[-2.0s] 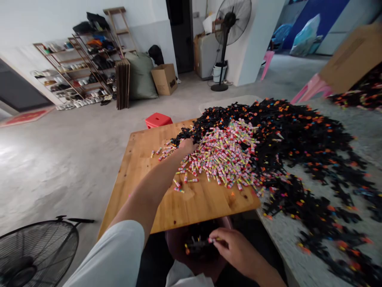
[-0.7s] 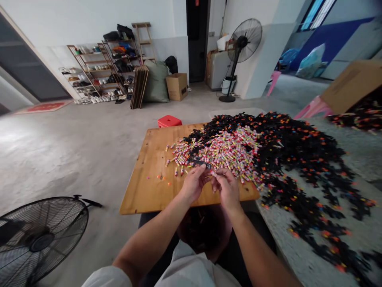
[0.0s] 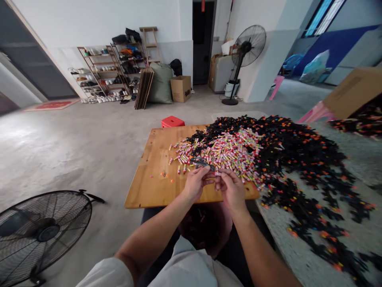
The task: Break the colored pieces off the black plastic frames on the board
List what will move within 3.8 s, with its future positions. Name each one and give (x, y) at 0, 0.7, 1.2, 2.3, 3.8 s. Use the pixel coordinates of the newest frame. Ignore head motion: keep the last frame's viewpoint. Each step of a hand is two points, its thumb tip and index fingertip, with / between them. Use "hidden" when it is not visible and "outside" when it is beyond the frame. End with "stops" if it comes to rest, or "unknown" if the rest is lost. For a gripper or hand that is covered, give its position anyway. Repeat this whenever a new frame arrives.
left hand: (211, 168)/(211, 172) (212, 168)/(211, 174) (211, 169)/(209, 172) (196, 173)/(193, 173) (212, 173)/(213, 175)
right hand: (221, 173)/(220, 172) (221, 176)/(219, 173) (219, 178)/(217, 175) (220, 195)/(221, 200) (215, 170)/(217, 169)

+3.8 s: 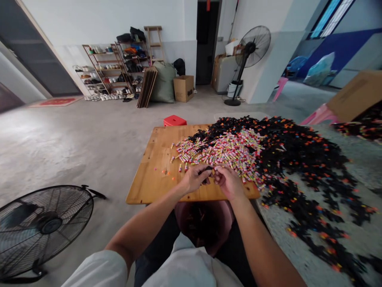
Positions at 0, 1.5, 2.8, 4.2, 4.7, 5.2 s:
pink and white tube piece: hidden (210, 160) (210, 168) (210, 174) hidden hidden
left hand: (214, 171)/(214, 174) (207, 147)/(206, 147) (202, 149)/(201, 155) (205, 158)/(204, 164) (197, 136)/(196, 135) (200, 148)/(200, 145)
right hand: (217, 168)/(218, 168) (209, 165)/(209, 168) (212, 171)/(211, 171) (214, 176)/(214, 178) (217, 193)/(221, 201) (213, 170)/(212, 169)

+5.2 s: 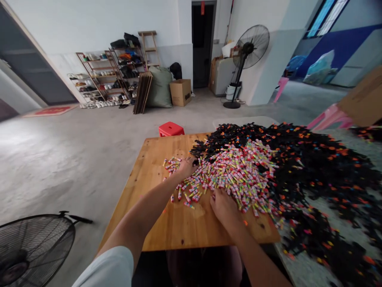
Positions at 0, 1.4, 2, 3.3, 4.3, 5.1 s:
black plastic frame: (195, 163) (216, 230) (209, 231) hidden hidden hidden
black plastic frame: hidden hidden hidden hidden (205, 202) (208, 212)
pink and white tube piece: hidden (232, 219) (231, 227) hidden hidden hidden
pink and white tube piece: hidden hidden hidden (212, 195) (219, 202) (219, 214)
left hand: (197, 166)/(198, 162) (237, 245)/(228, 240) (234, 253)/(231, 238) unknown
right hand: (214, 197)/(213, 194) (239, 222)/(233, 213) (239, 236)/(231, 224) (212, 195)/(211, 196) (221, 201)/(222, 212) (217, 215)/(224, 227)

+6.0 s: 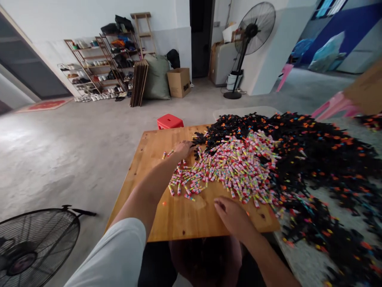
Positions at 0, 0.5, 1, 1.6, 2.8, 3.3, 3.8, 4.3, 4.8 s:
black plastic frame: hidden (181, 174) (199, 201) (213, 211) (205, 270) hidden hidden hidden hidden
black plastic frame: hidden hidden hidden hidden hidden hidden (191, 154) (207, 189) (204, 187)
pink and white tube piece: hidden hidden (213, 199) (227, 215) (220, 263) hidden hidden hidden hidden
right hand: (216, 205)/(211, 205) (204, 191)/(202, 187) (214, 209)/(209, 195) (233, 226)/(223, 212) (221, 264)/(215, 259) (210, 185)/(209, 184) (215, 187)/(215, 187) (218, 190)/(220, 188) (219, 194)/(211, 189)

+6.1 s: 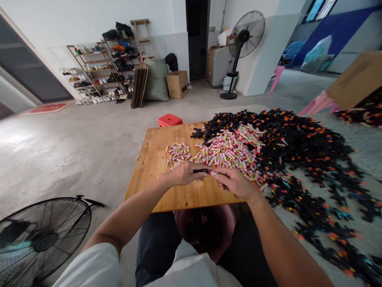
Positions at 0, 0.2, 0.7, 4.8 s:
left hand: (208, 176)/(214, 171) (208, 176)/(214, 171) (210, 180)/(213, 177) (190, 155)/(191, 156)
right hand: (214, 176)/(208, 176) (214, 175)/(208, 175) (213, 177)/(214, 183) unknown

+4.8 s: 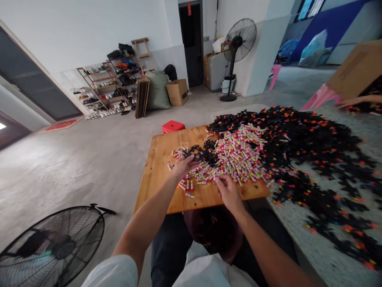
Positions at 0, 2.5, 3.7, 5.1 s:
black plastic frame: hidden (187, 156) (202, 168) hidden
pink and white tube piece: hidden (204, 178) (212, 175) hidden
left hand: (195, 156)/(196, 157) (191, 157)/(189, 155) (206, 165)/(203, 168) (185, 158)/(187, 154)

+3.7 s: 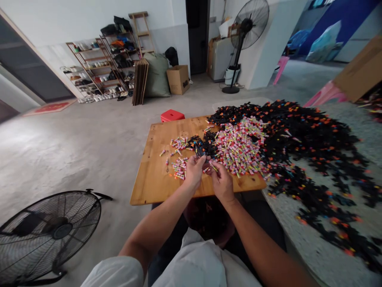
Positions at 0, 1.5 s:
left hand: (207, 155)/(203, 158) (184, 148)/(187, 145)
right hand: (213, 169)/(210, 162) (199, 153)/(198, 154)

